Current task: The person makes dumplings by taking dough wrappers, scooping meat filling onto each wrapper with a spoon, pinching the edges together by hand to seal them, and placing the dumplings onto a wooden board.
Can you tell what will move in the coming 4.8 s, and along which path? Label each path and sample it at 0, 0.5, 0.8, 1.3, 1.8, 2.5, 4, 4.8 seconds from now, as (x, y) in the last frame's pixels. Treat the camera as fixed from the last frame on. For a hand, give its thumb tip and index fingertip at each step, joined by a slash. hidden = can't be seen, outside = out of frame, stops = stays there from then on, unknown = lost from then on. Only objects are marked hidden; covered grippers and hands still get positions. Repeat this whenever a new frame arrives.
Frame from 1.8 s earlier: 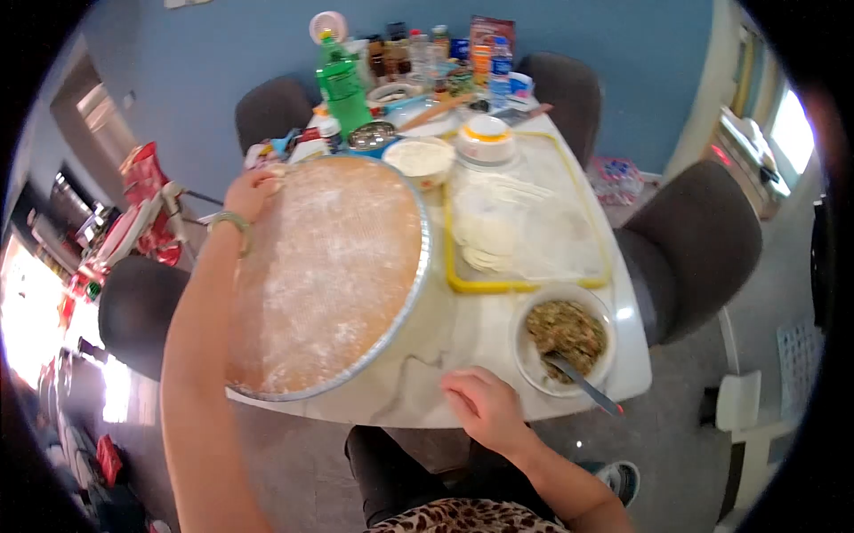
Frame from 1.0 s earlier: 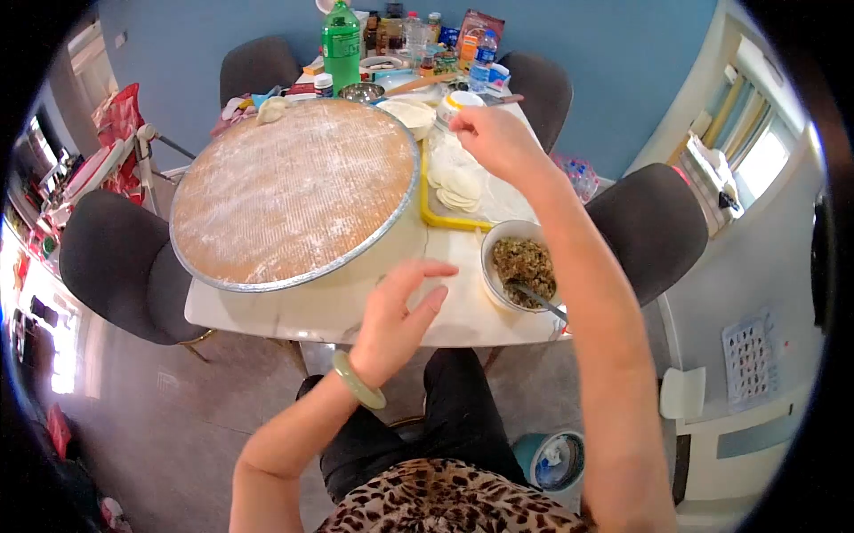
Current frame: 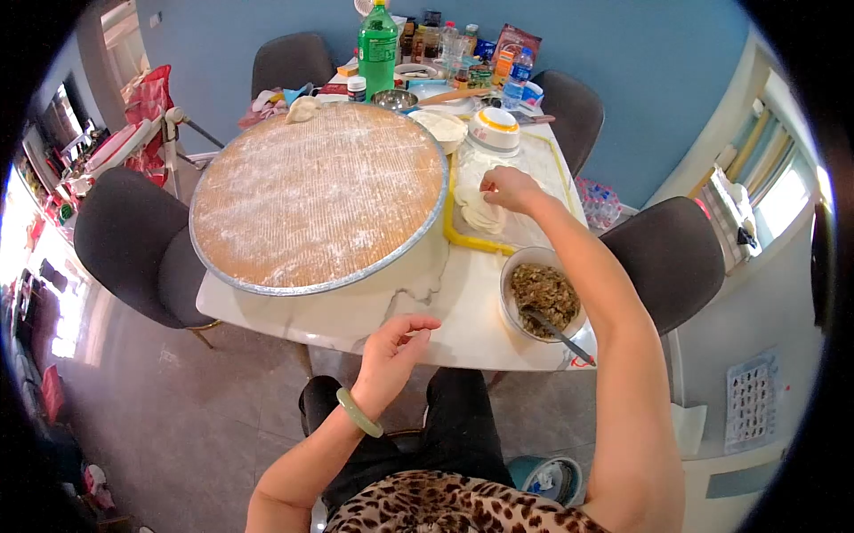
metal spoon with red tie: (558, 334) (558, 334) (558, 334) (558, 334) (554, 322) (543, 309) (545, 326) (486, 355)
round dough wrapper / dumpling: (478, 196) (487, 200) (451, 269) (422, 314) (445, 328) (443, 329) (460, 334) (465, 337)
left hand: (415, 315)/(423, 307) (413, 297)/(425, 292) (409, 253)/(444, 247) (399, 272)/(420, 262) (420, 283)/(445, 280) (420, 286)/(445, 284) (442, 290)/(465, 288) (429, 296)/(462, 292)
right hand: (476, 174)/(475, 170) (482, 166)/(481, 163) (449, 223)/(447, 226) (587, 320)/(586, 297) (555, 318)/(553, 303) (546, 292)/(538, 285) (575, 305)/(555, 311) (493, 384)/(489, 366)

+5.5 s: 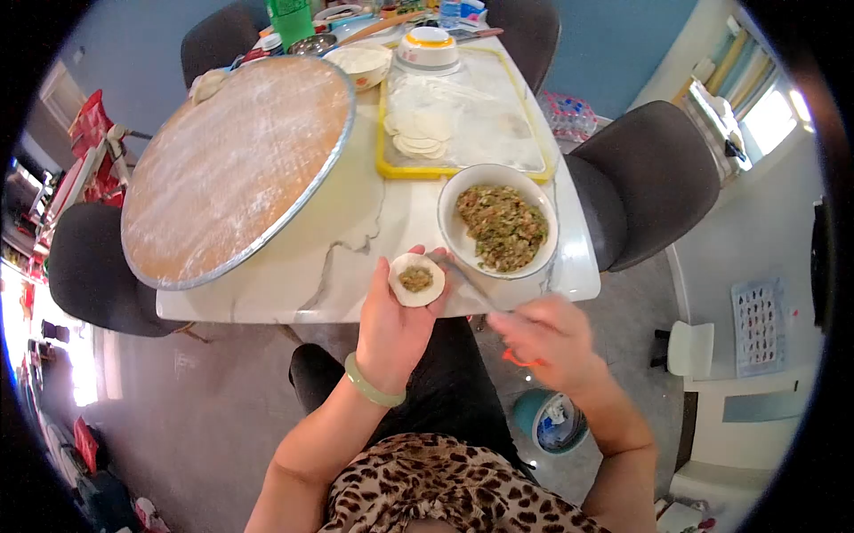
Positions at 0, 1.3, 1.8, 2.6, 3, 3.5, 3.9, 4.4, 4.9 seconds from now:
metal spoon with red tie: (476, 289) (514, 271) (466, 320) (527, 261) (486, 322) (462, 338) (481, 321) (462, 337) (450, 350)
round dough wrapper / dumpling: (416, 280) (445, 296) (438, 293) (441, 291) (448, 294) (436, 308) (438, 312) (430, 313) (427, 313)
left hand: (369, 239)/(409, 229) (404, 252)/(441, 244) (391, 251)/(433, 242) (403, 245)/(442, 242) (405, 253)/(446, 247) (381, 265)/(432, 256) (382, 269)/(428, 256) (377, 271)/(422, 255) (374, 269)/(418, 256)
right hand: (499, 320)/(485, 297) (567, 242)/(542, 248) (484, 347)/(469, 328) (544, 281)/(532, 267) (501, 341)/(489, 322) (502, 346)/(487, 332) (530, 326)/(513, 308) (491, 359)/(471, 336) (491, 356)/(473, 341)

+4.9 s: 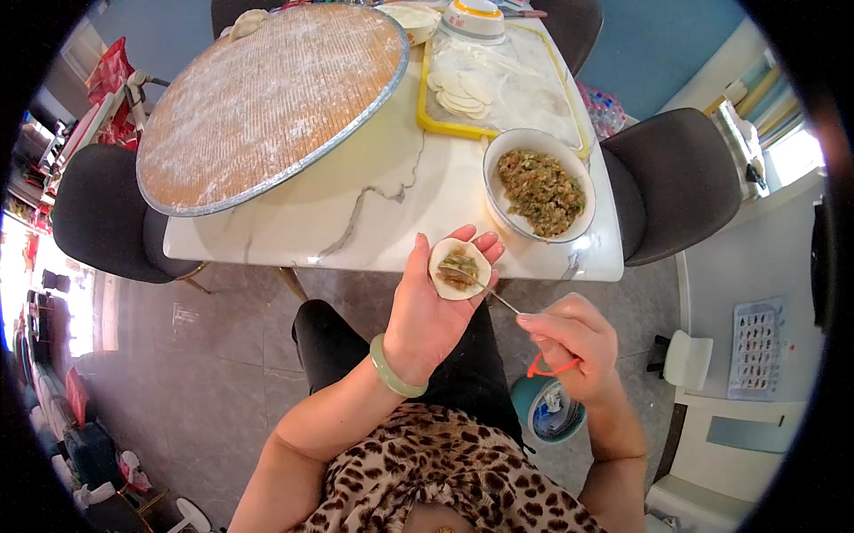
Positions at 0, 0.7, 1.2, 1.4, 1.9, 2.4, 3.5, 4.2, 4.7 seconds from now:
metal spoon with red tie: (499, 298) (529, 275) (513, 280) (502, 291) (504, 290) (507, 279) (551, 226) stops
round dough wrapper / dumpling: (459, 269) (454, 265) (448, 262) (445, 260) (445, 263) (453, 268) (457, 272) (463, 336) (444, 346)
left hand: (409, 216)/(457, 208) (405, 213)/(455, 206) (396, 210)/(445, 203) (396, 211)/(443, 204) (401, 214)/(441, 204) (407, 215)/(457, 213) (404, 214)/(463, 210) (474, 349)/(498, 289) (458, 366)/(484, 292)
right hand: (527, 317)/(513, 297) (567, 294)/(555, 276) (541, 299)/(531, 281) (535, 303)/(520, 287) (538, 283)/(518, 277) (544, 263)/(523, 257) (617, 256)/(611, 223) (477, 321)/(486, 308) (456, 335)/(444, 315)

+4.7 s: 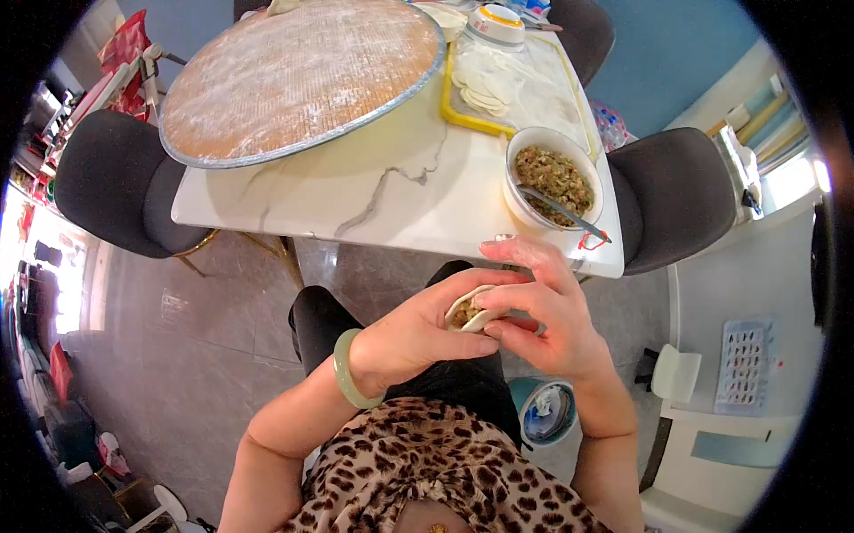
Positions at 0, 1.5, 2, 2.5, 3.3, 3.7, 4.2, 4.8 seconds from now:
round dough wrapper / dumpling: (471, 310) (466, 323) (458, 294) (437, 292) (450, 298) (440, 290) (438, 287) (422, 282)
left hand: (486, 330)/(508, 262) (475, 327)/(497, 250) (462, 297)/(470, 248) (447, 288)/(457, 258) (458, 299)/(470, 286) (444, 290)/(454, 277) (432, 285)/(451, 277) (412, 269)/(419, 238)
right hand: (481, 302)/(475, 276) (471, 306)/(474, 293) (457, 287)/(460, 253) (440, 285)/(433, 271) (447, 293)/(428, 253) (419, 284)/(398, 243) (406, 281)/(386, 253) (418, 305)/(412, 209)

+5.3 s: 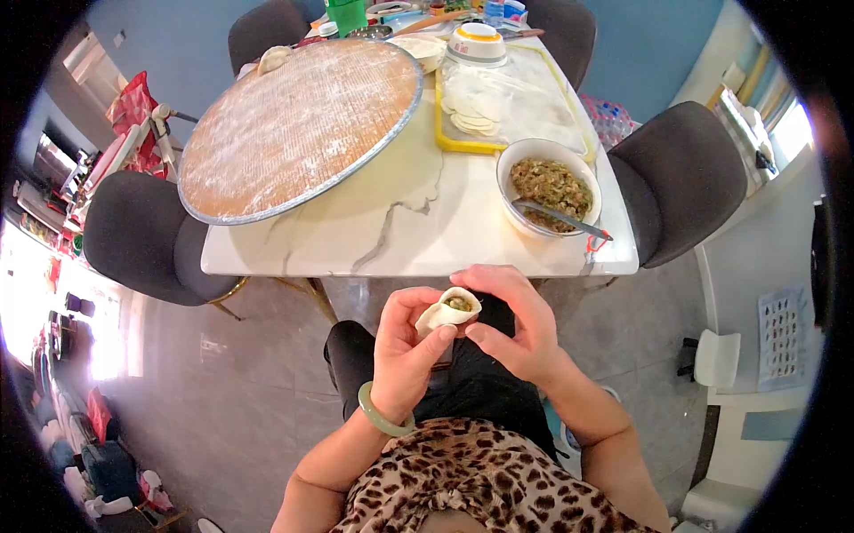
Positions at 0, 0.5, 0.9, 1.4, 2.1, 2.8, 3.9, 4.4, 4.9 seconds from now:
round dough wrapper / dumpling: (450, 310) (454, 319) (455, 315) (459, 323) (465, 328) (468, 313) (459, 324) (457, 319) (441, 317)
left hand: (441, 309)/(425, 275) (456, 312)/(438, 280) (447, 307)/(431, 280) (456, 314)/(443, 282) (458, 323)/(449, 283) (469, 301)/(465, 275) (436, 287)/(451, 279) (428, 270)/(455, 288) (407, 275)/(436, 294)
right hand: (458, 306)/(455, 248) (460, 305)/(462, 285) (452, 312)/(436, 260) (458, 326)/(445, 256) (450, 322)/(425, 265) (498, 268)/(440, 224) (450, 278)/(425, 270) (444, 271)/(416, 269) (451, 259)/(432, 231)

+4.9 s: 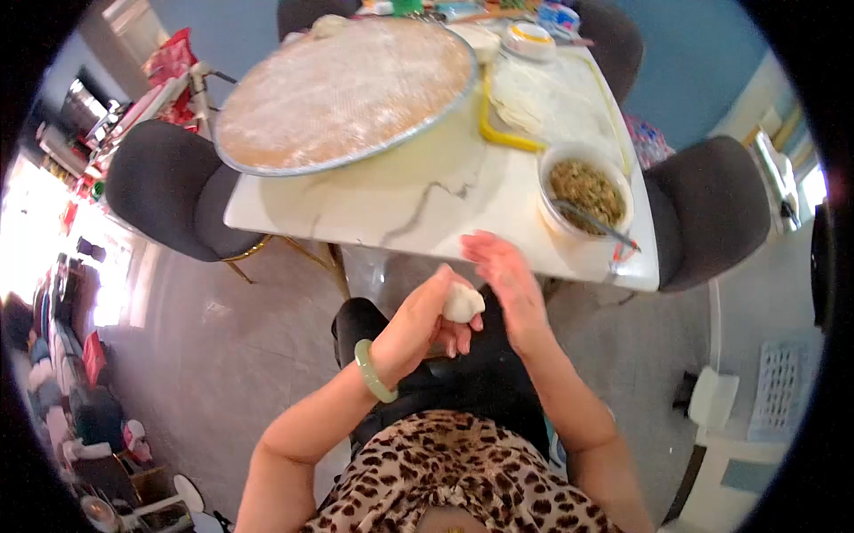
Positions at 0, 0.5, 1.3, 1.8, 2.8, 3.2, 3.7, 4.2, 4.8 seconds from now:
round dough wrapper / dumpling: (462, 304) (397, 167) (329, 38) stops
round dough wrapper: hidden hidden hidden hidden (519, 113) (526, 104) (516, 113) (450, 205) (481, 228)
left hand: (437, 254)/(461, 279) (291, 18)/(293, 23) (322, 20)/(318, 19) (318, 6)/outside (430, 203)/(441, 193) (447, 191)/(459, 182) (445, 125)/(473, 123) (413, 161)/(446, 153) (465, 183)/(483, 184)
right hand: (482, 245)/(466, 216) (474, 200)/(468, 189) (477, 214)/(473, 201) (473, 210)/(469, 196) (515, 97)/(527, 92) (525, 82)/(531, 84) (514, 78)/(511, 80) (628, 119)/(620, 115) (598, 234)/(591, 196)

